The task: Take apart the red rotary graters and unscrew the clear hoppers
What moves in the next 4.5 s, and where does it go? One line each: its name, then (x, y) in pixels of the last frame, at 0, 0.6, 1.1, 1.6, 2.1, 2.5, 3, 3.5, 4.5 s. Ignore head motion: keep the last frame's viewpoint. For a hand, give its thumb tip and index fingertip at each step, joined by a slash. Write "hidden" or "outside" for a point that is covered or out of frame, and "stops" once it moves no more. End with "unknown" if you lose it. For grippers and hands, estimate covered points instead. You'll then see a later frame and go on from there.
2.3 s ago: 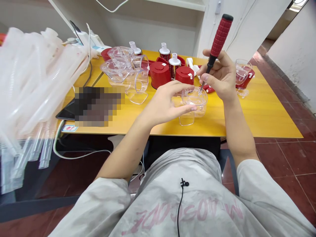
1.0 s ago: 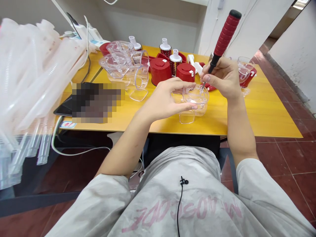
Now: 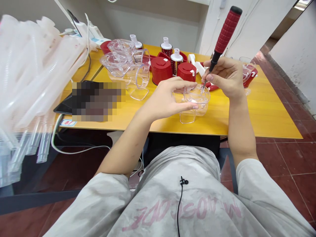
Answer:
left hand: (203, 109)/(199, 88) (203, 109)/(199, 88) (202, 109)/(199, 88) (202, 109)/(199, 88) (202, 109)/(199, 88) (201, 109)/(199, 87) (202, 109)/(199, 87) (203, 111)/(200, 81) (203, 110)/(198, 87)
right hand: (205, 78)/(203, 67) (208, 75)/(203, 67) (205, 76)/(202, 72) (203, 81)/(201, 63) (203, 80)/(202, 66) (205, 80)/(202, 61) (205, 79)/(204, 69) (205, 80)/(201, 52) (203, 79)/(201, 69)

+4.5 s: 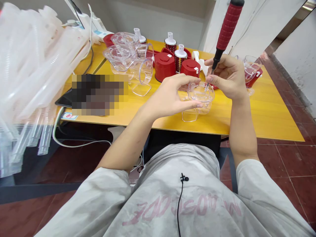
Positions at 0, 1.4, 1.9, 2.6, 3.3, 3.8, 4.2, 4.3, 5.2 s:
red-handled screwdriver: (223, 39) (228, 40) (227, 39) (230, 43) (231, 41) (227, 42) (223, 38) (222, 38) (232, 45)
right hand: (209, 76)/(206, 66) (210, 76)/(208, 55) (211, 77)/(208, 60) (212, 80)/(205, 61) (206, 82)/(205, 62) (203, 83)/(203, 70) (206, 81)/(206, 65) (205, 82)/(206, 66) (210, 81)/(208, 60)

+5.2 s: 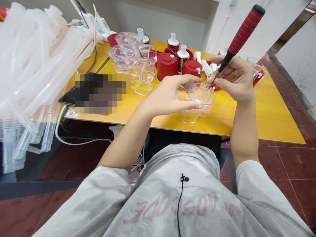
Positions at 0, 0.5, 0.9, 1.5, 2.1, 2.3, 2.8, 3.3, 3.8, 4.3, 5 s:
red-handled screwdriver: (235, 46) (256, 39) (249, 48) (216, 47) (215, 47) (211, 45) (215, 43) (226, 46) (223, 45) (221, 43) (221, 43)
left hand: (204, 110)/(203, 85) (201, 108)/(201, 83) (201, 108)/(202, 83) (203, 108)/(198, 95) (202, 109)/(199, 95) (202, 110)/(201, 94) (203, 111)/(202, 95) (202, 111)/(204, 89) (201, 111)/(203, 90) (200, 111)/(203, 89) (199, 111)/(205, 85)
right hand: (213, 82)/(210, 60) (223, 76)/(229, 59) (219, 83)/(229, 65) (197, 99)/(204, 68) (194, 93)/(206, 66) (190, 90)/(209, 42) (192, 90)/(219, 11) (198, 55)/outside (195, 56)/outside (190, 50)/outside (204, 58)/outside

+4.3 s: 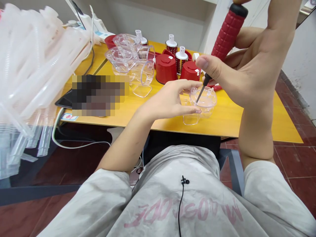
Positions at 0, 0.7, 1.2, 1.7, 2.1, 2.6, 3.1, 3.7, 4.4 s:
red-handled screwdriver: (221, 47) (221, 47) (223, 49) (220, 48) (223, 51) (221, 48) (218, 50) (221, 49) (213, 50)
left hand: (199, 113)/(202, 90) (198, 113)/(205, 87) (199, 113)/(205, 87) (199, 112)/(205, 87) (199, 112)/(205, 87) (200, 112)/(206, 88) (200, 112)/(205, 86) (201, 112)/(205, 87) (212, 99)/(201, 99)
right hand: (191, 54)/outside (204, 62)/outside (220, 45)/outside (215, 58)/outside (225, 40)/(236, 7) (230, 45)/(242, 0) (224, 46)/outside (222, 59)/(235, 0) (216, 66)/outside

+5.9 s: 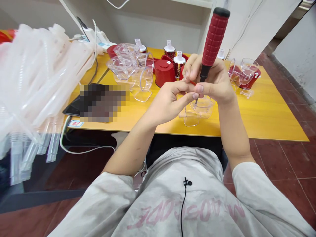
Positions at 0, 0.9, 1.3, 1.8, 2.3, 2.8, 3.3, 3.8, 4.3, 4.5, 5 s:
red-handled screwdriver: (211, 53) (211, 52) (207, 52) (201, 52) (216, 52) (207, 52) (213, 53) (210, 49) (212, 50) (215, 53) (209, 51)
left hand: (209, 99)/(198, 102) (209, 99)/(197, 99) (208, 99)/(197, 101) (211, 99)/(193, 100) (210, 98)/(196, 100) (210, 101)/(196, 100) (210, 100)/(196, 101) (211, 98)/(193, 101) (209, 121)/(205, 99) (208, 118)/(206, 99) (204, 118)/(203, 96)
right hand: (199, 85)/(191, 79) (200, 72)/(191, 59) (208, 64)/(192, 44) (201, 75)/(194, 44) (209, 77)/(196, 54) (209, 77)/(197, 34) (198, 82)/(188, 53) outside/(193, 12) (221, 22)/(212, 9) outside/(194, 8) (226, 25)/outside

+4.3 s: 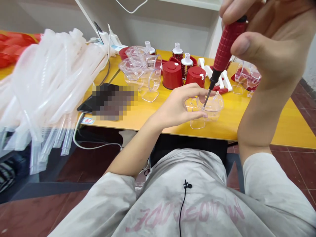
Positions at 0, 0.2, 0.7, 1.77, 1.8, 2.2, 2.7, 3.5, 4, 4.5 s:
red-handled screwdriver: (224, 54) (226, 56) (220, 54) (219, 53) (218, 53) (221, 54) (219, 52) (224, 54) (219, 52) (216, 52)
left hand: (216, 123)/(211, 101) (215, 121)/(213, 102) (211, 120)/(210, 99) (209, 119)/(206, 102) (209, 119)/(206, 102) (208, 114)/(207, 101) (208, 106)/(207, 101) (203, 116)/(201, 97) (201, 116)/(199, 98) (200, 116)/(199, 98)
right hand: (235, 26)/(226, 14) outside/(207, 13) (239, 29)/(233, 3) outside/(202, 17) outside/(202, 17) (272, 35)/outside (278, 6)/(230, 17) (225, 48)/(226, 12) (225, 40)/(220, 2) (219, 45)/(215, 5)

